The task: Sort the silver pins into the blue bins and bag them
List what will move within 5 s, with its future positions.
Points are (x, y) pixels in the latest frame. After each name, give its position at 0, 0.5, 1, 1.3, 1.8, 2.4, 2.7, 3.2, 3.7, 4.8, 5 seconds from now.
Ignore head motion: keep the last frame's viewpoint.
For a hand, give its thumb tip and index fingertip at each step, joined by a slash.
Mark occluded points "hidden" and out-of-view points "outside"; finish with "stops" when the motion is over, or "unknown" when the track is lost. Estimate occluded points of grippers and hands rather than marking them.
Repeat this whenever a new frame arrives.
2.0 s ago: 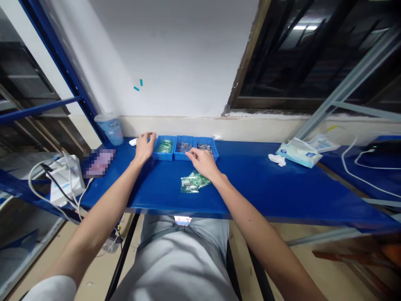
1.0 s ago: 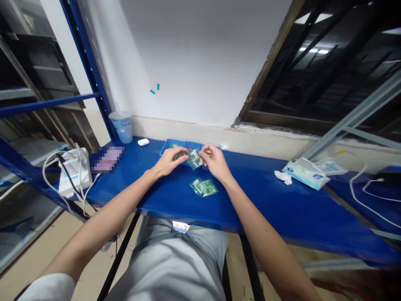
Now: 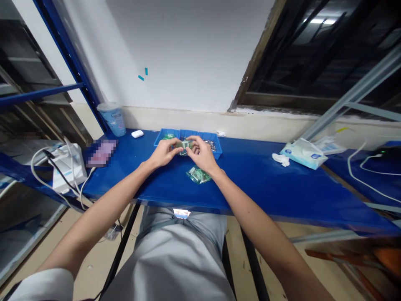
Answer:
small green bag of pins: (184, 147) (183, 144) (185, 146) (184, 143) (168, 133) (168, 139) (168, 139) (168, 139) hidden hidden hidden
small green bag of pins: (194, 174) (194, 174) (194, 174) (194, 174) (194, 174) (194, 174) (194, 174) (198, 171) (186, 147) stops
left hand: (184, 149)/(181, 147) (178, 144)/(184, 142) (180, 146)/(185, 145) (184, 146)/(181, 146) (168, 130)/(164, 131) (168, 135)/(169, 131) (194, 173)/(197, 165) (193, 169)/(196, 169) (182, 146)/(185, 144) (180, 145)/(184, 145) (183, 147)/(183, 148)
right hand: (187, 149)/(186, 143) (190, 147)/(184, 141) (190, 148)/(186, 146) (186, 148)/(185, 146) (201, 137)/(204, 148) (185, 159)/(193, 161) (193, 151)/(191, 155) (191, 148)/(189, 152) (188, 152)/(190, 155) (194, 146)/(187, 145) (191, 147)/(189, 150)

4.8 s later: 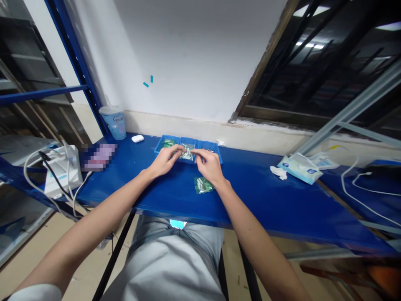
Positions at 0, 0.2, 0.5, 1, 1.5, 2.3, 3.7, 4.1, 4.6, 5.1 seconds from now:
small green bag of pins: (187, 153) (186, 153) (176, 145) (169, 147) hidden hidden hidden hidden hidden hidden
small green bag of pins: (201, 185) (201, 185) (201, 185) (201, 185) (199, 186) (181, 151) (185, 153) stops
left hand: (182, 153)/(185, 153) (184, 155)/(185, 156) (172, 142)/(165, 151) (167, 142)/(167, 138) (172, 148)/(174, 145) (182, 155)/(183, 154) (184, 153)/(179, 154) (182, 152)/(179, 153) (182, 152)/(179, 156) (141, 130)/(141, 131)
right hand: (195, 155)/(188, 154) (192, 155)/(190, 158) (191, 155)/(193, 165) (189, 171)/(192, 173) (197, 193)/(193, 186) (184, 154)/(182, 153) (188, 156)/(186, 156) (187, 157)/(186, 155) (188, 157)/(186, 156) (190, 154)/(187, 154)

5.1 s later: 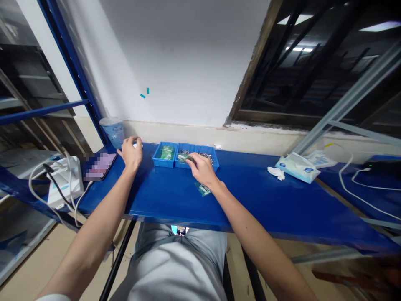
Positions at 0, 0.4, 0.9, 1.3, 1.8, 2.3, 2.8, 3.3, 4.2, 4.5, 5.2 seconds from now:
small green bag of pins: (184, 157) (184, 157) (184, 161) (183, 160) (185, 164) stops
left hand: (139, 139)/(140, 139) (135, 141)/(136, 142) (181, 162)/(187, 154) (180, 164)/(179, 168) (183, 164)/(180, 168) (183, 163)/(177, 167) (183, 163)/(181, 163) (181, 165)/(180, 164) (180, 165)/(181, 166) (179, 164)/(181, 165) (184, 165)/(181, 166)
right hand: (187, 160)/(184, 160) (187, 160)/(185, 160) (188, 160)/(184, 161) (187, 162)/(185, 161) (183, 166)/(184, 166) (182, 166)/(186, 167) (184, 166)/(185, 167) (184, 164)/(183, 165) stops

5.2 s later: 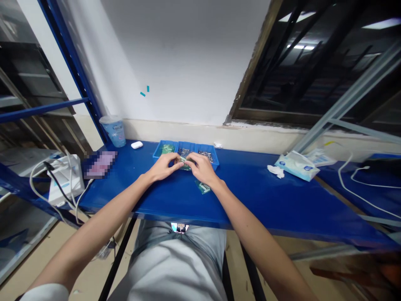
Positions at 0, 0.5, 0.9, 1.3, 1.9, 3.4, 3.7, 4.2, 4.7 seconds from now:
small green bag of pins: (184, 163) (185, 159) (171, 141) (167, 151) hidden hidden hidden hidden hidden
small green bag of pins: (203, 187) (203, 187) (203, 187) (203, 187) (202, 189) (168, 135) (166, 150) hidden hidden
blue plastic bin: (187, 150) (187, 150) (187, 150) (187, 150) (187, 150) (187, 150) (187, 150) (188, 166) (187, 175)
blue plastic bin: (207, 155) (207, 155) (207, 155) (207, 155) (207, 155) (207, 155) (204, 155) (212, 167) (215, 180)
heap of silver pins: (207, 156) (207, 156) (207, 156) (207, 156) (207, 156) hidden hidden (210, 165) (214, 181)
left hand: (184, 163)/(181, 164) (183, 160)/(178, 163) (167, 143)/(164, 144) (159, 147)/(160, 143) (172, 153)/(171, 157) (170, 138)/(166, 131) (166, 136)/(164, 129) (182, 185)/(183, 152) (179, 197)/(182, 156)
right hand: (186, 161)/(186, 164) (186, 159)/(187, 151) (193, 153)/(192, 151) (193, 162)/(200, 169) (199, 189)/(202, 185) (198, 148)/(198, 146) (194, 154)/(194, 152) (198, 180)/(195, 177) (220, 205)/(221, 162)

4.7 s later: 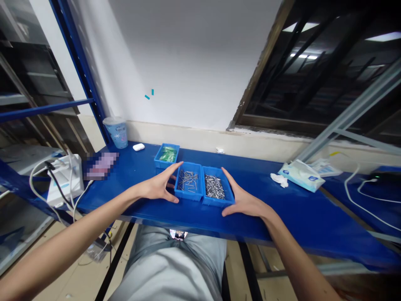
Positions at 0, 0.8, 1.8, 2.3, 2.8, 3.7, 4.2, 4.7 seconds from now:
blue plastic bin: (216, 186) (222, 187) (212, 179) (208, 179) (209, 179) (212, 179) stops
heap of silver pins: (215, 187) (220, 188) (211, 181) (202, 182) (200, 180) (196, 188) stops
left hand: (179, 202)/(183, 160) (184, 206)/(194, 163) (185, 189)/(197, 160) (187, 193)/(199, 158) (188, 194)/(199, 161) (184, 193)/(198, 157) (181, 195)/(197, 162) (180, 195)/(197, 166)
right hand: (221, 212)/(223, 167) (225, 207)/(225, 167) (215, 197)/(214, 154) (206, 196)/(204, 154) (204, 196)/(209, 156) unknown

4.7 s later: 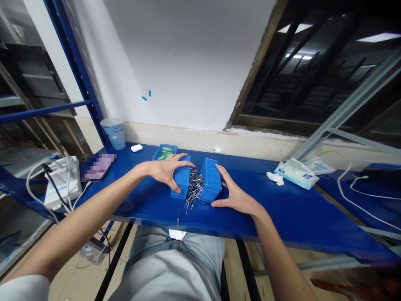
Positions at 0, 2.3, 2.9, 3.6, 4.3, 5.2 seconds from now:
blue plastic bin: (181, 177) (190, 153) (187, 155) stops
blue plastic bin: (211, 180) (212, 154) (211, 154) (206, 156) stops
left hand: (177, 195)/(194, 166) (190, 159)/(188, 149) (173, 165)/(178, 154) (178, 164)/(179, 164) (181, 215)/(196, 192) (194, 200)/(203, 176)
right hand: (210, 203)/(216, 163) (213, 160)/(221, 158) (198, 161)/(196, 154) (196, 165)/(192, 163) (204, 165)/(200, 162) (210, 185)/(211, 190)

